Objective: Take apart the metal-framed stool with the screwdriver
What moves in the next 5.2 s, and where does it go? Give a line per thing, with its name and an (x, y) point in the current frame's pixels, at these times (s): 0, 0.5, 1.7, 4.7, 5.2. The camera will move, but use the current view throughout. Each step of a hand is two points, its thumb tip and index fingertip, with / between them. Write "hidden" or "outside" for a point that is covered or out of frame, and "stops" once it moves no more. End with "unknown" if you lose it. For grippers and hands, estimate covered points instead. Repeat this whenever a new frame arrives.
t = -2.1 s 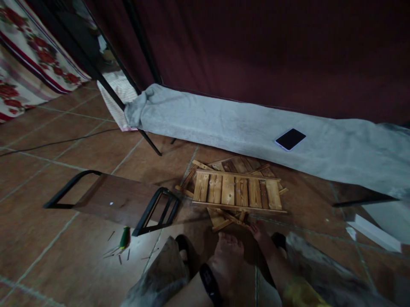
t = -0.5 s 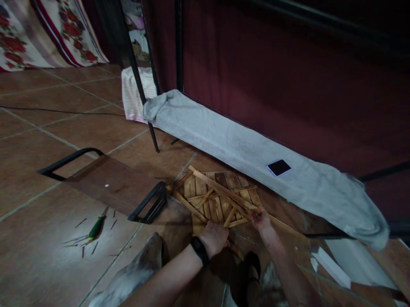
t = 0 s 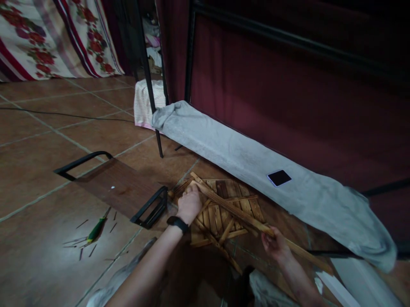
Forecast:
ladder-shaped wooden side frame: (210, 217) (210, 217) (210, 217) hidden (218, 218)
left hand: (198, 198)/(195, 186) (207, 190)/(206, 175) (251, 209)/(245, 205) unknown

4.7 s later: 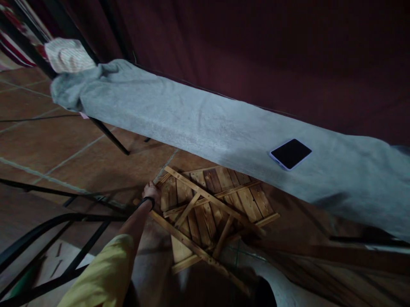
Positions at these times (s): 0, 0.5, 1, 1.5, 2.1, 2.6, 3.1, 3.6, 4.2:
ladder-shaped wooden side frame: hidden (207, 224) outside hidden hidden hidden hidden hidden hidden

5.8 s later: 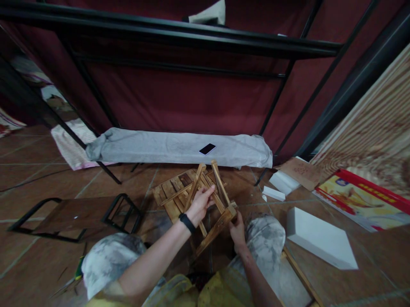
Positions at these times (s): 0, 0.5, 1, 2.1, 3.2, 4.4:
slatted wooden shelf panel: (222, 192) hidden hidden (234, 193) (219, 193) hidden
ladder-shaped wooden side frame: (206, 209) (200, 206) (203, 203) (208, 198) (200, 196) (163, 190)
left hand: (215, 187)/(211, 192) (221, 219)/(221, 213) (219, 227)/(216, 218) (212, 230)/(210, 221) (207, 229)/(203, 220) (206, 201)/(211, 192)

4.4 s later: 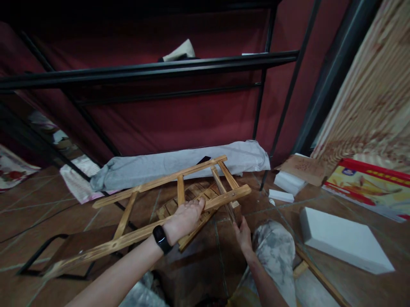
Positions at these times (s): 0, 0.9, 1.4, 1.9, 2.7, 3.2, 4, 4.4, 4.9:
slatted wooden shelf panel: hidden (226, 194) (231, 194) (230, 194) (231, 194) (234, 203) (235, 195) (234, 198) (237, 198)
ladder-shaped wooden side frame: (157, 209) (158, 202) (166, 204) (162, 207) (166, 208) (166, 210) (168, 204) (164, 201) (164, 201)
left hand: (200, 214)/(205, 204) (194, 212)/(204, 201) (202, 215)/(212, 203) (202, 215)/(210, 201) (206, 216)/(213, 202) (209, 213)/(215, 201) (215, 212)/(219, 200) (214, 208)/(219, 197) (212, 209)/(217, 197)

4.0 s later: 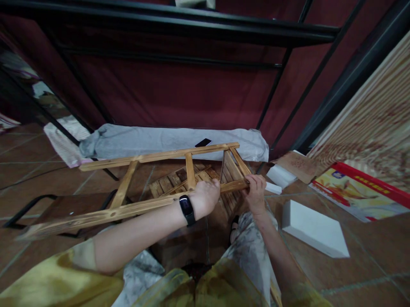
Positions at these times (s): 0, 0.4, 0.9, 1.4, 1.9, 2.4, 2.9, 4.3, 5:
slatted wooden shelf panel: (232, 181) (232, 183) (234, 184) (236, 180) (234, 183) (235, 189) (235, 188) (231, 189) (230, 191)
ladder-shaped wooden side frame: (163, 181) (160, 177) (160, 177) (163, 176) (164, 172) (163, 175) (167, 163) (165, 165) (165, 167)
left hand: (212, 194)/(216, 183) (212, 190)/(217, 180) (210, 191)/(215, 180) (212, 189)/(217, 179) (213, 184)/(217, 175) (213, 187)/(218, 177) (214, 180)/(217, 173) (210, 185)/(213, 175) (211, 184)/(213, 175)
right hand: (243, 187)/(245, 177) (246, 188)/(249, 176) (246, 188)/(249, 177) (246, 187)/(256, 177) (242, 188)/(262, 179) (240, 187)/(262, 180) (238, 189)/(261, 181) (242, 188)/(248, 175) (240, 185)/(243, 174)

